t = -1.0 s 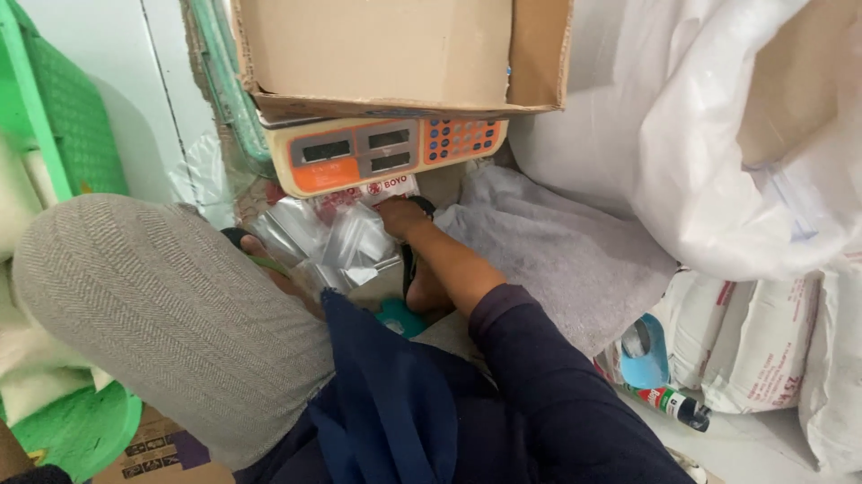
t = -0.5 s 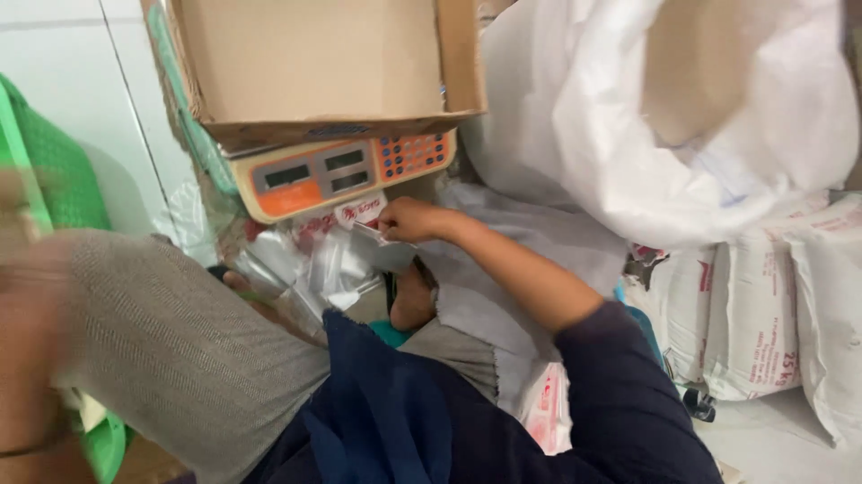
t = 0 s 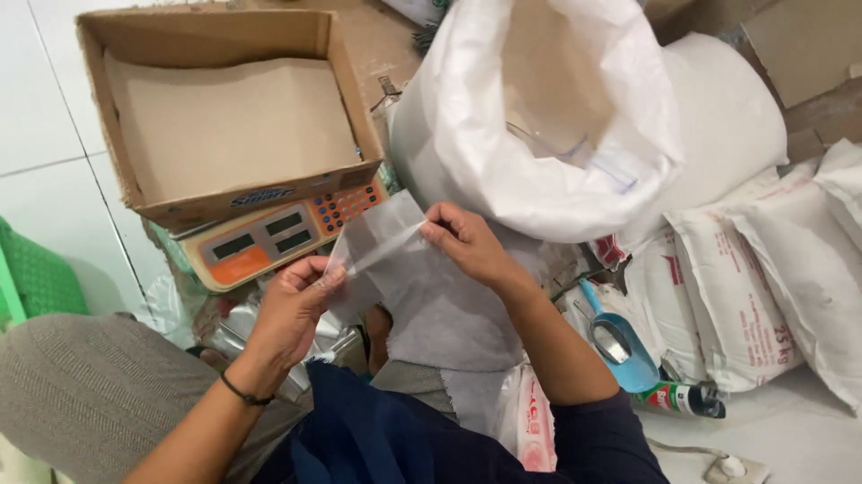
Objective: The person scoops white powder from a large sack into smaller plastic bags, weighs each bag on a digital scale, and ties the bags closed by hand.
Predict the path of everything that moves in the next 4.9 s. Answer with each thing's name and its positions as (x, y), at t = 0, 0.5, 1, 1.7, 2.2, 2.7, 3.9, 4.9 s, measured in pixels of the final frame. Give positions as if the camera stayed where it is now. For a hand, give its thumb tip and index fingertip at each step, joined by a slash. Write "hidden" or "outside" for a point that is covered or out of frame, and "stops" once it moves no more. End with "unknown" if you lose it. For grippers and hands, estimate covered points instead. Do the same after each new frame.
small clear plastic bag: (380, 247) (394, 253) (368, 268) (394, 234) (294, 220) (497, 70) (541, 85) (538, 85)
clear plastic scoop: (568, 152) (568, 152) (568, 152) (568, 152) (550, 132) (522, 117) (578, 67) (611, 70)
left hand: (343, 270)/(342, 266) (340, 267)/(341, 264) (359, 251)/(357, 273) (387, 255)/(376, 255) (249, 212)/(285, 182) (482, 83)/(515, 46) (532, 82)/(539, 53) (533, 92)/(544, 74)
right hand: (423, 227)/(426, 237) (446, 225)/(449, 234) (371, 277)/(378, 281) (434, 245)/(445, 246) (585, 137)/(574, 148) (527, 154)/(528, 135) (601, 101)/(593, 95) (675, 91)/(657, 105)

